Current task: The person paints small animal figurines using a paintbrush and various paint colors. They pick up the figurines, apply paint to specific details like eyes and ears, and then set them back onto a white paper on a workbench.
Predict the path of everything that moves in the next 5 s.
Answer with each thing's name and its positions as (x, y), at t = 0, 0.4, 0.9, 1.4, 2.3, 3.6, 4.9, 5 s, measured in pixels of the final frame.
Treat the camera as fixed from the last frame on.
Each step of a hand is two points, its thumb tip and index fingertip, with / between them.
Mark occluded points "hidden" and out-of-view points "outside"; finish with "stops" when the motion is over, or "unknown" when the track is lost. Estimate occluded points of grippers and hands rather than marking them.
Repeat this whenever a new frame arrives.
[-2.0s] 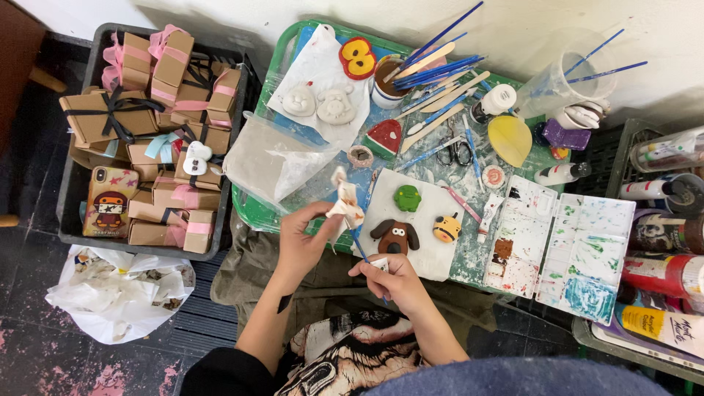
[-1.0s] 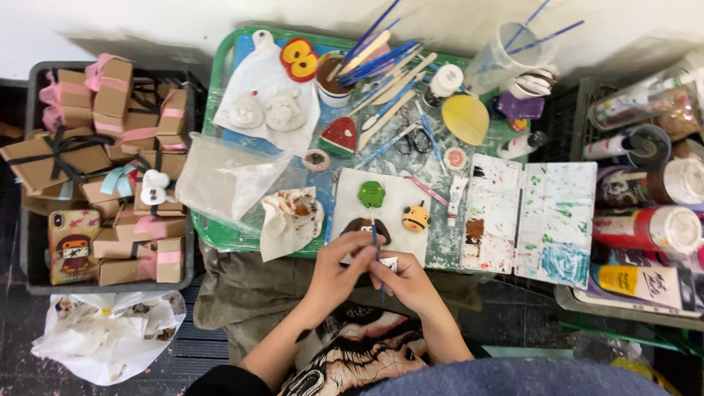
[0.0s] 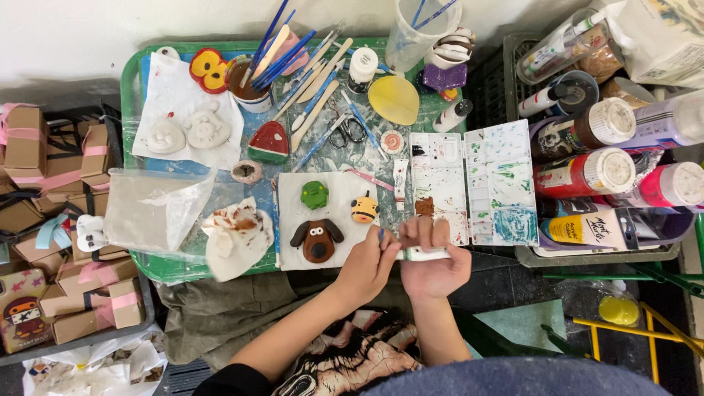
paint-stained white tissue: (238, 236) (238, 236) (238, 236) (238, 236) (238, 236) (141, 337) outside outside
thin blue paintbrush: (381, 239) (361, 218) (345, 223) (263, 241) (219, 233) hidden (106, 394) outside
white paint tube with green band: (427, 254) (413, 241) (401, 241) (329, 238) (330, 227) (199, 306) (159, 369) (184, 367)
small white tube cap: (400, 255) (388, 241) (373, 240) (318, 256) hidden hidden hidden (193, 385)
left hand: (398, 246)/(383, 245) (381, 234)/(368, 236) (362, 237)/(352, 243) (266, 245)/(272, 235) (228, 244)/(216, 243) (149, 346)/(139, 337) outside/(126, 378) outside/(106, 390)
right hand: (453, 249)/(441, 251) (401, 240)/(400, 239) (387, 244)/(385, 239) (319, 239)/(312, 253) (312, 232)/(313, 232) (182, 323)/(181, 326) (146, 391)/(169, 394) (157, 360)/(159, 373)

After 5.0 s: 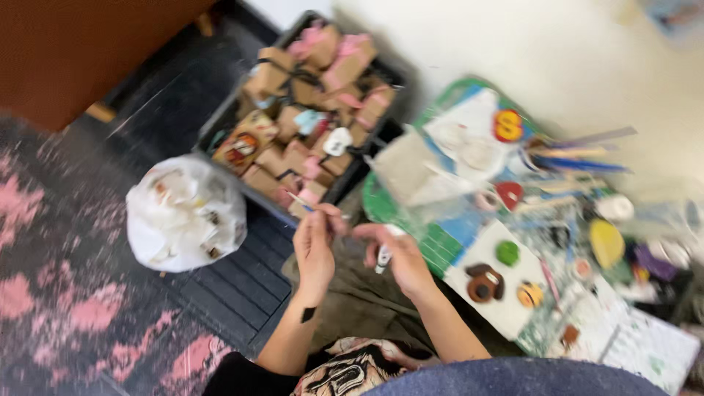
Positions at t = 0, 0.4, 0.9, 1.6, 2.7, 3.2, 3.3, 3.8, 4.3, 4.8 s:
thin blue paintbrush: (311, 209) (505, 275) (542, 277) (522, 271) (532, 292) (539, 312) (535, 311) (523, 298) (521, 285) (513, 281)
white paint tube with green band: (386, 252) (531, 282) (565, 318) (557, 317) (557, 330) (571, 328) (557, 323) (636, 355) (634, 345) (638, 338)
small white tube cap: (380, 268) (453, 279) (540, 292) (537, 292) (532, 310) (553, 319) (544, 317) (538, 297) (534, 301) (527, 299)
left hand: (319, 212)/(340, 212) (506, 277)/(502, 271) (548, 284)/(530, 291) (531, 281)/(512, 294) (532, 300)/(510, 314) (555, 318)/(530, 317) (549, 314)/(522, 322) (537, 293)/(539, 310) (530, 302)/(540, 302) (523, 299)/(524, 294)
right hand: (382, 230)/(360, 235) (561, 285)/(535, 273) (550, 309)/(555, 303) (548, 318)/(559, 312) (548, 326)/(560, 327) (569, 324)/(567, 316) (554, 320)/(556, 315) (628, 345)/(633, 345) (623, 333)/(633, 336) (625, 328)/(635, 330)

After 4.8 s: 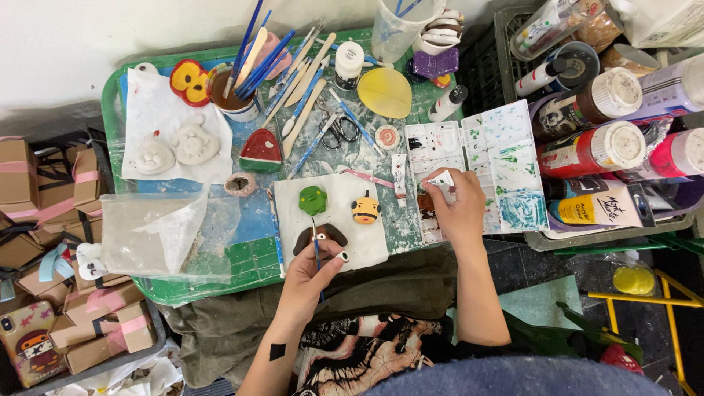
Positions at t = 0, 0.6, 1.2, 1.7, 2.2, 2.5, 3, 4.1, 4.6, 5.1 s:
thin blue paintbrush: (318, 259) (311, 258) (321, 255) (330, 253) (329, 251) (331, 253) (330, 257) (320, 262) (330, 253) (332, 249)
white paint tube with green band: (439, 180) (441, 179) (434, 208) (392, 233) (394, 244) (397, 255) (395, 254) (383, 251) (367, 273) (381, 251)
small white tube cap: (343, 256) (335, 252) (349, 252) (358, 250) (357, 255) (360, 260) (357, 257) (348, 257) (355, 260) (355, 247)
left hand: (338, 262)/(339, 253) (330, 258)/(332, 250) (349, 258)/(347, 247) (359, 258)/(355, 247) (356, 261)/(352, 252) (356, 261)/(355, 260) (356, 259)/(353, 257) (346, 258)/(345, 252) (347, 255)/(352, 261) (346, 254)/(343, 241)
right hand: (426, 183)/(432, 177) (426, 184)/(433, 178) (442, 204)/(436, 202) (391, 229)/(391, 226) (383, 249)/(392, 239) (383, 259)/(395, 249) (381, 254)/(395, 245) (372, 252)/(381, 245) (362, 271)/(380, 280) (379, 246)/(386, 246)

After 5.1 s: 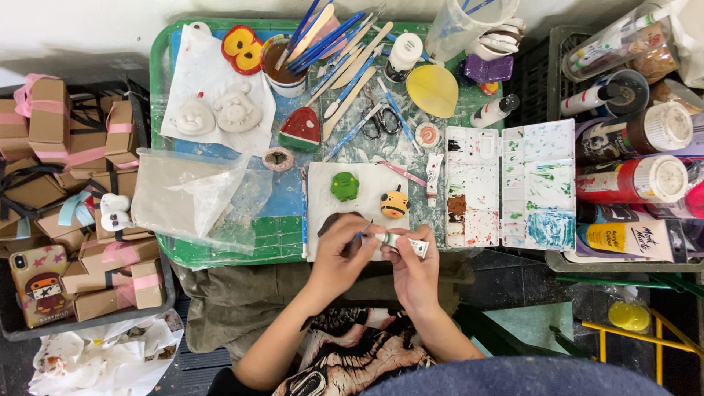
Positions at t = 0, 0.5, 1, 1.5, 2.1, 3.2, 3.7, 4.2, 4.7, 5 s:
thin blue paintbrush: (361, 235) (360, 230) (394, 240) (414, 212) (519, 131) (512, 221) (516, 215) (514, 215) (490, 234) (432, 216)
white paint tube with green band: (408, 244) (408, 244) (419, 230) (478, 198) (673, 8) hidden hidden hidden hidden hidden
small white tube cap: (382, 236) (382, 239) (412, 219) (438, 201) hidden hidden hidden hidden hidden hidden
green animal figurine: (344, 186) (344, 186) (344, 186) (344, 186) (344, 186) (344, 186) (342, 196) (334, 202) (343, 210) (350, 218)
left hand: (374, 242)/(374, 228) (380, 240)/(373, 230) (403, 242)/(399, 233) (426, 224)/(420, 198) (529, 127)/(540, 111) (361, 206)/(340, 168) (352, 212)/(336, 177) (346, 215)/(327, 187) (353, 222)/(336, 195) (359, 230)/(344, 202)
right hand: (405, 239)/(411, 240) (400, 239)/(406, 239) (418, 221)/(416, 221) (477, 191)/(467, 191) (673, 9)/outside (506, 211)/(496, 204) (486, 201)/(486, 201) (484, 202)/(485, 201) (469, 217)/(468, 219) (401, 213)/(399, 209)

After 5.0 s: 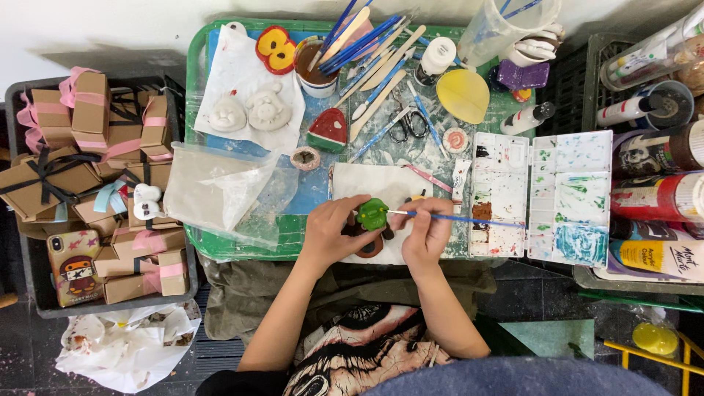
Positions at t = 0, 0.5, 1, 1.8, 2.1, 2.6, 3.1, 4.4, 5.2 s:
thin blue paintbrush: (456, 218) (457, 219) (455, 222) (458, 224) (455, 224) (457, 208) (446, 222) (445, 228) (446, 230)
right hand: (424, 213)/(422, 208) (420, 216)/(418, 209) (417, 215)/(414, 211) (421, 218)/(417, 211) (416, 216)/(412, 211) (432, 205)/(425, 204) (410, 212)/(416, 207) (407, 217)/(407, 210) (408, 220)/(405, 211)

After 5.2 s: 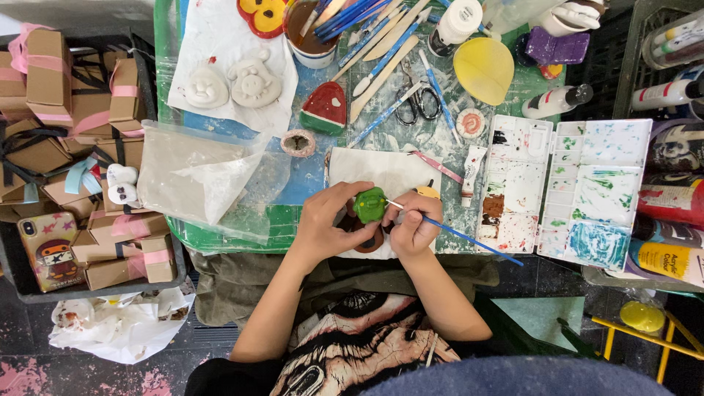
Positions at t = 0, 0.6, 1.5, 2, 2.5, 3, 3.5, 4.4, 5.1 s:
right hand: (412, 218)/(408, 206) (412, 218)/(408, 207) (413, 217)/(408, 207) (409, 204)/(420, 199) (405, 209)/(408, 203) stops

